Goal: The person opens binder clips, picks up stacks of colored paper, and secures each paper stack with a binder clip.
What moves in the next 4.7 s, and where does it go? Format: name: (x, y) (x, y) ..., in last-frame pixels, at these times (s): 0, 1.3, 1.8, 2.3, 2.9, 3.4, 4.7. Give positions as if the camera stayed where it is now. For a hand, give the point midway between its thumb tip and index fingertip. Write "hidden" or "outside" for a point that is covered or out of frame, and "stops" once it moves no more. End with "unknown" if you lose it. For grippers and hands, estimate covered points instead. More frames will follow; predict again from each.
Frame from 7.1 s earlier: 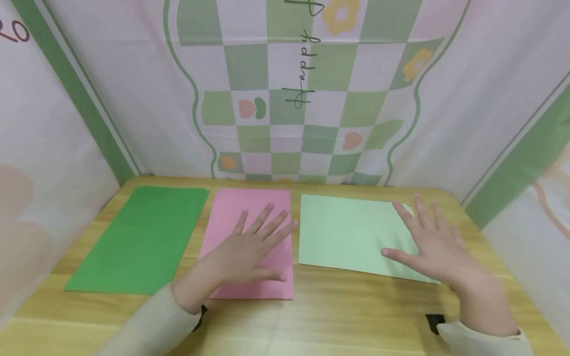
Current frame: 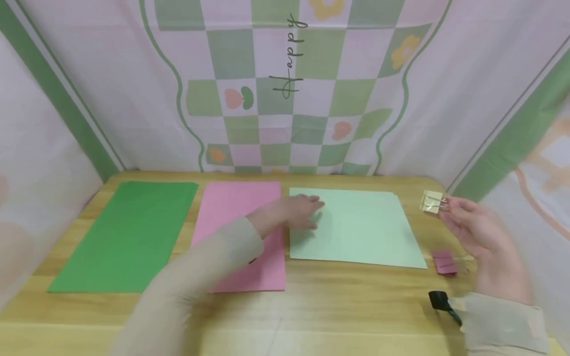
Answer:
light green paper stack: (350, 226) (350, 226) (350, 226) (350, 225) (348, 225) (350, 227) (353, 212)
left hand: (333, 216) (318, 197) (319, 192) (320, 194) (313, 189) (313, 187) (310, 169)

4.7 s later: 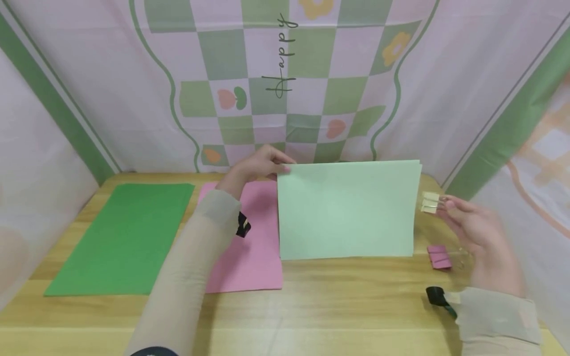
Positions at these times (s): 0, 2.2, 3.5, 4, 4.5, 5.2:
light green paper stack: (347, 210) (351, 211) (350, 226) stops
yellow binder clip: hidden (414, 207) (403, 216) (402, 219) stops
left hand: (305, 168) (308, 172) (312, 184) (313, 186) (312, 186) (308, 182)

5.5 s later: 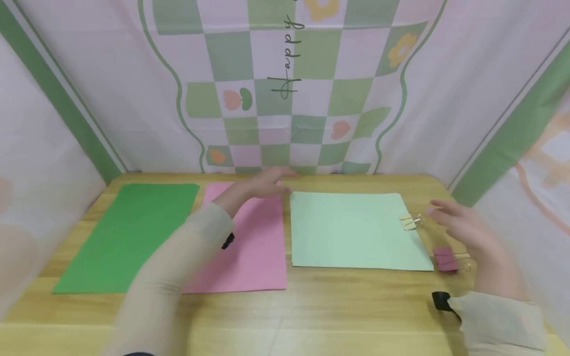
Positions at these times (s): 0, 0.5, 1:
left hand: (306, 183) (272, 204) (254, 229)
right hand: (441, 204) (453, 196) (473, 201)

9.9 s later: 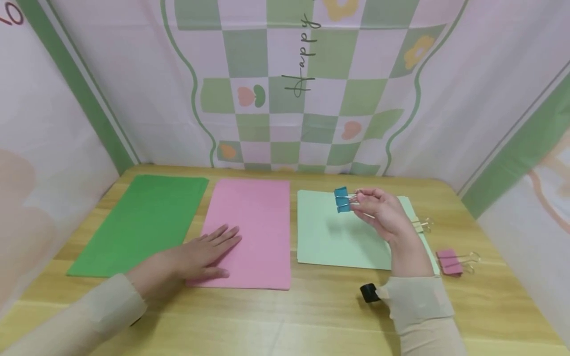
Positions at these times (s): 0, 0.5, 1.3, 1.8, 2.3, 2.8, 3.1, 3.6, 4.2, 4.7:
pink paper stack: (247, 230) (246, 233) (246, 233) (246, 233) (246, 232) (247, 232) (249, 240) stops
blue binder clip: (343, 200) (342, 200) (338, 203) (335, 205) (334, 205) (333, 205) (333, 206) (331, 205) (329, 205) (325, 206)
right hand: (367, 195) (367, 195) (361, 198) (360, 200) (358, 200) (358, 201) (357, 201) (355, 201) (352, 201) (349, 201)

